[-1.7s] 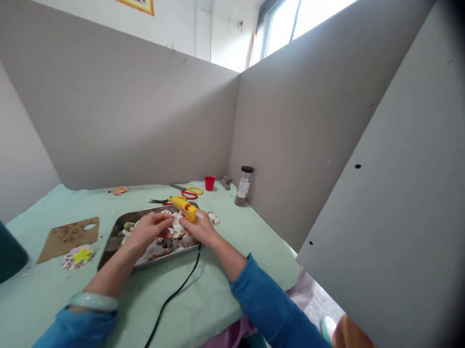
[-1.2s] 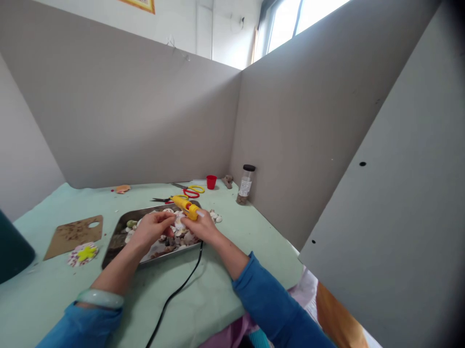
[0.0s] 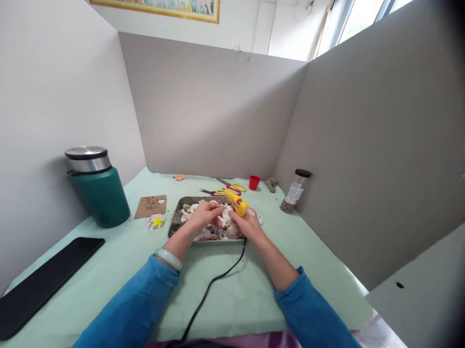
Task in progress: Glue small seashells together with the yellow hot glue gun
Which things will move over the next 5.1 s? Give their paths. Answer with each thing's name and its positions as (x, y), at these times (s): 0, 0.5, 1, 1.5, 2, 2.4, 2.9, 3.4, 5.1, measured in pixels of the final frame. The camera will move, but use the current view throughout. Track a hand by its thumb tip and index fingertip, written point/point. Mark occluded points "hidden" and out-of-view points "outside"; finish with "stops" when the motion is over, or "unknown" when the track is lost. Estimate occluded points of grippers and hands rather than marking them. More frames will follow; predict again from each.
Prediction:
yellow hot glue gun: (237, 202) (234, 203) (234, 202) (235, 202) (235, 202) (237, 202) (236, 202) (228, 209) (222, 226)
small glued seashell cluster: (223, 207) (222, 207) (222, 207) (222, 207) (222, 207) (222, 206) (223, 205) (208, 197) (222, 207)
left hand: (226, 208)/(224, 214) (226, 209)/(221, 215) (224, 208)/(220, 214) (224, 207)/(220, 214) (224, 209)/(221, 213) (225, 206)/(222, 212) (226, 209)/(225, 210) (209, 193)/(207, 194) (221, 206)/(224, 203)
right hand: (231, 211)/(230, 211) (230, 213)/(230, 213) (229, 213)/(229, 212) (229, 213)/(230, 212) (229, 213)/(229, 211) (230, 212)/(230, 210) (229, 211)/(230, 209) (225, 219)/(227, 213) (235, 213)/(230, 209)

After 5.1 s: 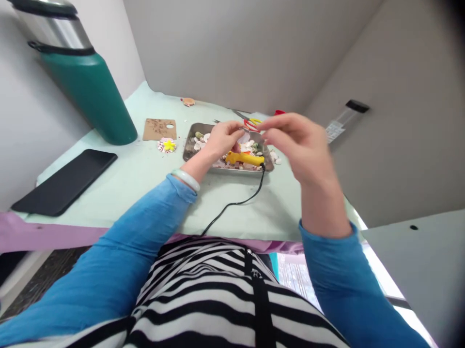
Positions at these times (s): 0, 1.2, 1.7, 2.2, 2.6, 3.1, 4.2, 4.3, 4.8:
right hand: (273, 131)/(264, 129) (249, 134)/(246, 134) (252, 133)/(252, 133) (253, 131)/(250, 134) (252, 133)/(248, 138) (253, 134)/(247, 138) (250, 135)/(250, 142) (248, 136)/(247, 141) (249, 134)/(252, 122)

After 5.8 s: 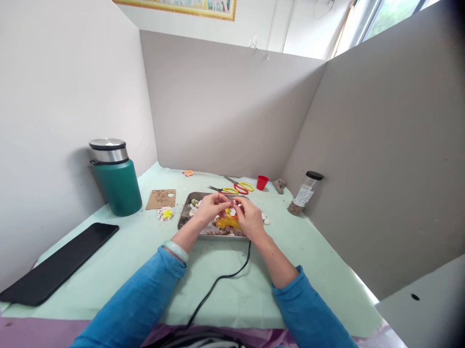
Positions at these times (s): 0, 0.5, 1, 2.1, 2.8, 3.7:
small glued seashell cluster: (232, 202) (233, 202) (237, 194) (231, 195) (227, 196) (228, 204)
left hand: (233, 203)/(228, 204) (233, 203)/(229, 204) (236, 194)/(234, 195) (232, 194)/(229, 194) (228, 197)/(225, 196) (226, 203)/(225, 206)
right hand: (237, 206)/(232, 200) (236, 205)/(231, 201) (238, 196)/(238, 198) (232, 196)/(233, 198) (228, 199)/(229, 202) (230, 206)/(229, 209)

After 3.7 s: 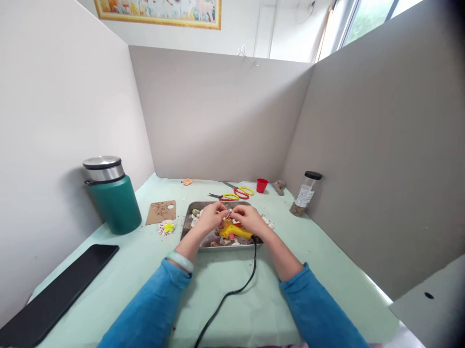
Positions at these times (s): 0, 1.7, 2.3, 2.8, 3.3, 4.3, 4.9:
right hand: (232, 214)/(232, 218) (230, 206)/(227, 207) (233, 209)/(232, 210) (233, 212)/(229, 211) (232, 210)/(230, 214) (233, 215)/(232, 219) (235, 209)/(233, 214)

